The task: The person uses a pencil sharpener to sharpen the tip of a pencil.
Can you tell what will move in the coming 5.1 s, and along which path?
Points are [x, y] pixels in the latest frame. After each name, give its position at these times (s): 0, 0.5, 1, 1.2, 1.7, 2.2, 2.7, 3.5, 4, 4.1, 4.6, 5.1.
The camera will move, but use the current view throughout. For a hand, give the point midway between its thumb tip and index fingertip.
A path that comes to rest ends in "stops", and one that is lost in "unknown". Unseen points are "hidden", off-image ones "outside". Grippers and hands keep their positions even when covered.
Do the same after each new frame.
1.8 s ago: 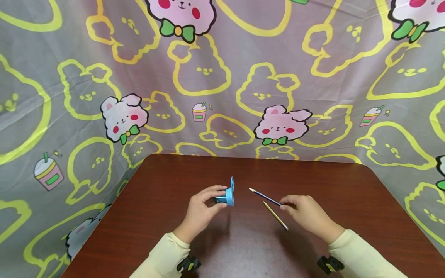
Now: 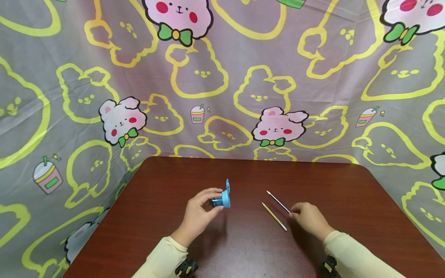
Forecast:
blue pencil sharpener with flip lid: [224, 200] [224, 200] [224, 201] [223, 201] [225, 202] [225, 203] [228, 204] [230, 204] stops
left hand: [223, 202] [224, 203] [223, 203] [223, 203] [225, 205] [226, 205] [229, 205] [232, 205] stops

